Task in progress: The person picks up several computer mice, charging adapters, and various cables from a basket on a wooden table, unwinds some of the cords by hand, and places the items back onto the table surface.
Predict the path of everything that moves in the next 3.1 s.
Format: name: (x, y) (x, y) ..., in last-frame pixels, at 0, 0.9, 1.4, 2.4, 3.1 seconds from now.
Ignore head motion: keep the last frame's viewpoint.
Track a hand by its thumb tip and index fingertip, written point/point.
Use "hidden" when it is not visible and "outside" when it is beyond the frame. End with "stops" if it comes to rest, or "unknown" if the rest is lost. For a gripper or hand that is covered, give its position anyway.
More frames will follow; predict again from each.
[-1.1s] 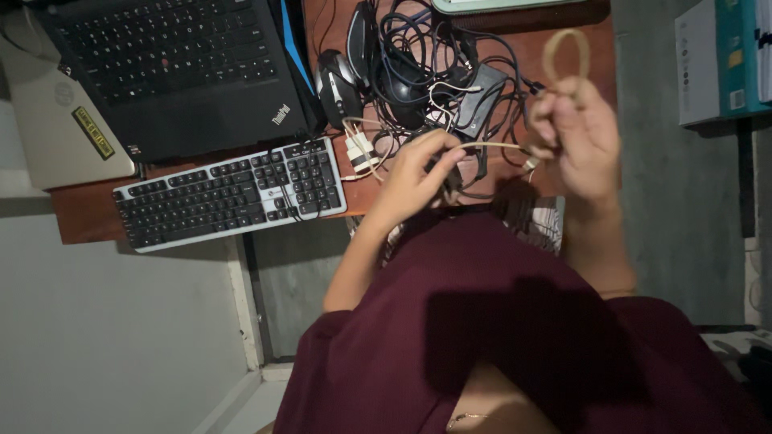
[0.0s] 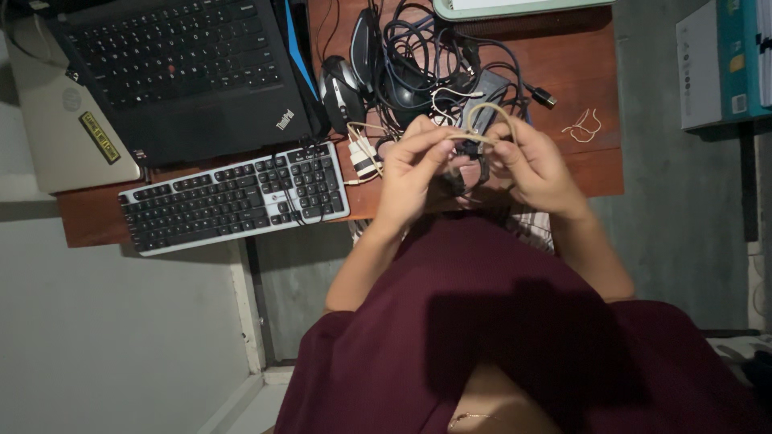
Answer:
beige USB cable: (492, 130) (527, 114) (531, 113) (497, 122) (490, 136)
left hand: (449, 142)/(462, 134) (476, 159)/(473, 130) (445, 141)/(445, 139) (463, 155)/(457, 135) (483, 167)/(475, 163)
right hand: (496, 146)/(488, 148) (538, 121)/(522, 132) (523, 126)/(525, 119) (501, 135)/(490, 122) (475, 152)/(482, 134)

